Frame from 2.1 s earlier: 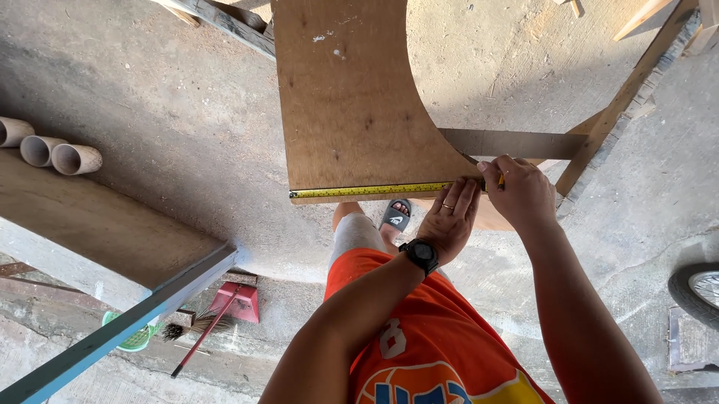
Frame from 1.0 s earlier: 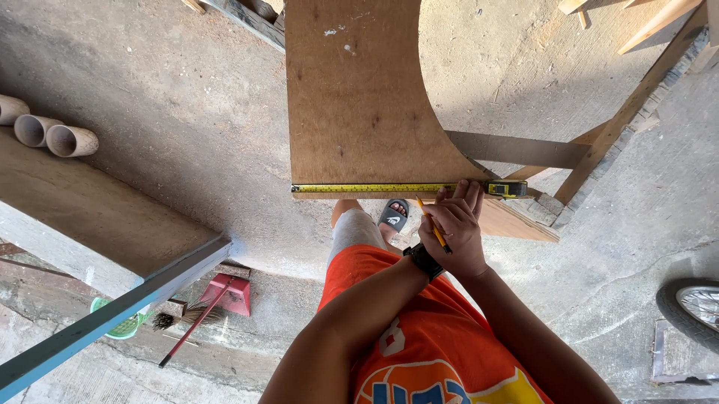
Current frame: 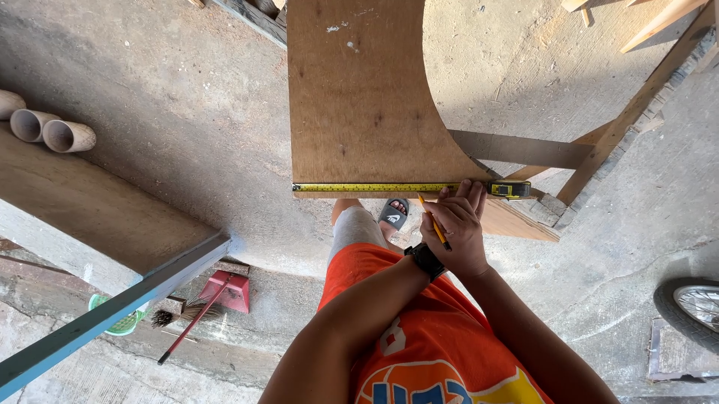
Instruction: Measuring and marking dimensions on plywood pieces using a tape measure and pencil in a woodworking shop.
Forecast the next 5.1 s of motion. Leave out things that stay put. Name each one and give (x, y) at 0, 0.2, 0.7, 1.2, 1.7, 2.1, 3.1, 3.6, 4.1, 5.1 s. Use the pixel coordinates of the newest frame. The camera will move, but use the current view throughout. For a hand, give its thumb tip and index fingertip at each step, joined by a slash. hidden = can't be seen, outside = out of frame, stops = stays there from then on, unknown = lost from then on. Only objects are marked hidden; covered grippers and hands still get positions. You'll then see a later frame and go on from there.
left hand: (423, 217)/(419, 211) (423, 217)/(418, 212) (423, 218)/(418, 209) (424, 220)/(421, 209) (423, 220)/(420, 208) (423, 220)/(419, 210) (423, 215)/(419, 209) (420, 217)/(418, 210) (425, 208)/(429, 199) (421, 214)/(423, 204)

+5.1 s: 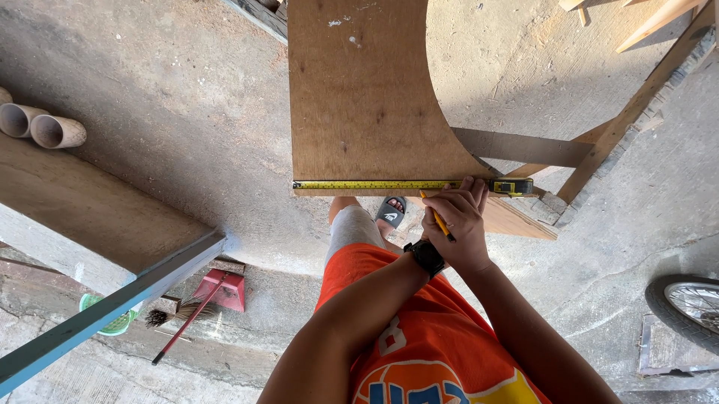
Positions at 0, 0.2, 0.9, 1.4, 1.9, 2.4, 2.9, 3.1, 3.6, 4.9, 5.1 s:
yellow and black tape measure: (512, 185) (510, 187) (516, 186) (556, 272) (579, 324) (293, 247) (121, 244) (34, 228) outside outside hidden
yellow pencil: (438, 218) (437, 215) (511, 198) (520, 265) (539, 309) (347, 240) (283, 230) (230, 231) (202, 94) (277, 242) (344, 358)
left hand: (422, 212)/(424, 202) (414, 213)/(420, 202) (464, 189)/(480, 181) (456, 234)/(446, 232) (428, 193)/(406, 193) (289, 174)/(300, 128) (224, 199)/(255, 181) (200, 174)/(220, 172) outside (270, 157)/(281, 155) (328, 224)/(333, 227)
right hand: (434, 215)/(427, 221) (436, 209)/(428, 216) (497, 192)/(496, 175) (499, 255)/(504, 237) (520, 287)/(538, 273) (327, 223)/(333, 209) (249, 213)/(255, 195) (199, 219)/(202, 194) (182, 78)/(180, 72) (270, 217)/(275, 206) (343, 329)/(344, 320)

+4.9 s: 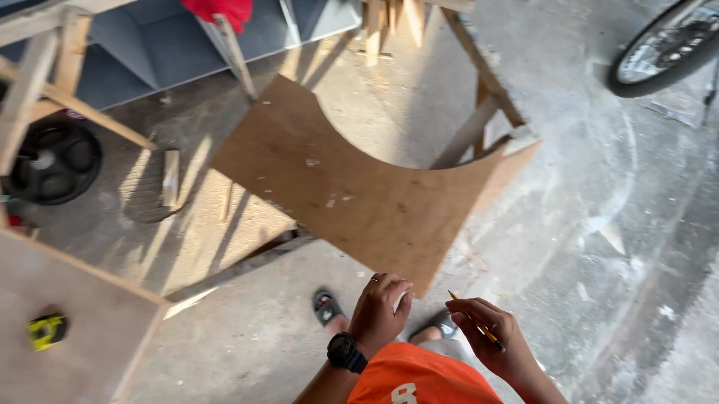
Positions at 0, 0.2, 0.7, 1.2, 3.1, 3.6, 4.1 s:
yellow pencil: (479, 323) (596, 339) outside outside outside outside outside
left hand: (409, 294)/(410, 286) (472, 287)/(476, 285) (574, 243)/(569, 237) (710, 87)/(697, 85) unknown
right hand: (456, 317)/(448, 310) (568, 325)/(559, 321) outside/(701, 237) outside outside outside outside

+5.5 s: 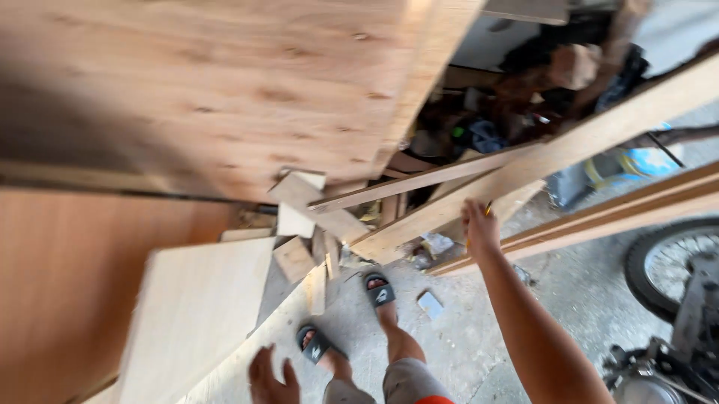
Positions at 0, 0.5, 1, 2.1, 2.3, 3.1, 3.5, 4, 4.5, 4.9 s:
yellow pencil: (489, 209) (496, 202) (502, 196) (376, 378) outside outside outside outside outside outside
large wooden T-square with diagonal brace: (528, 168) (567, 149) (575, 156) (384, 340) outside outside outside outside outside outside
right hand: (468, 200)/(465, 208) (486, 149)/(484, 172) (480, 187)/(481, 193) (349, 401)/(369, 387) outside outside outside outside outside outside

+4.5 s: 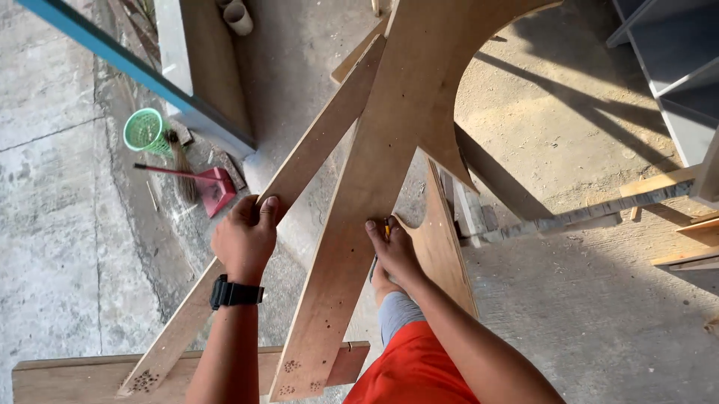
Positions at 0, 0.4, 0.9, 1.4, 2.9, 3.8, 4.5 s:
yellow pencil: (388, 230) (386, 164) hidden hidden (329, 176) (443, 65) (450, 69)
large wooden T-square with diagonal brace: (390, 118) (439, 42) (466, 155) (403, 180) (375, 31) outside outside
left hand: (273, 198)/(264, 204) (284, 76)/(283, 101) (320, 75)/(301, 92) (299, 100)/(300, 88) (292, 110)/(287, 115) outside outside
right hand: (369, 223)/(377, 231) (361, 154)/(361, 160) (350, 172)/(354, 173) (332, 155)/(335, 156) (332, 147)/(345, 165) (445, 48)/(449, 63) (450, 63)/(460, 62)

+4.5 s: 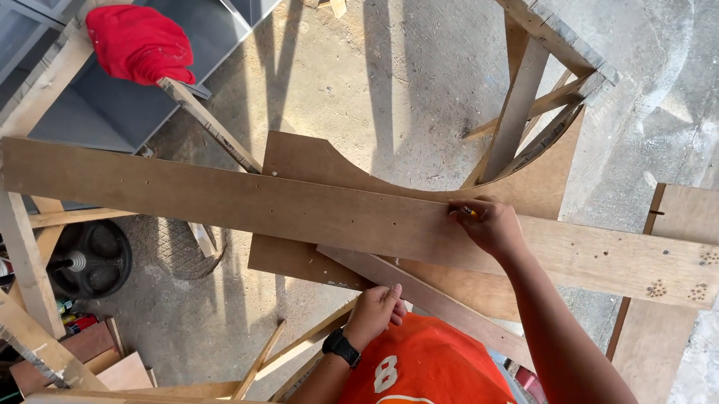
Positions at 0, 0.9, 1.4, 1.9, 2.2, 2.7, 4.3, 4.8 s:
yellow pencil: (469, 211) (562, 299) (559, 299) (562, 294) (567, 287) (564, 286) (579, 282) (580, 283)
large wooden T-square with diagonal brace: (343, 219) (393, 229) (400, 235) (405, 234) (408, 230) (407, 228) (389, 220) (393, 218)
left hand: (399, 285)/(402, 310) (247, 213)/(242, 228) (244, 218)/(242, 222) (240, 222)/(243, 228) (244, 219)/(245, 225) (247, 218)/(244, 222) (258, 211)/(248, 217) (265, 210)/(238, 217)
right hand: (459, 215)/(453, 206) (548, 272)/(548, 279) (549, 273)/(547, 282) (554, 267)/(556, 269) (561, 261)/(557, 271) (562, 261)/(565, 282) (555, 273)/(556, 263) unknown

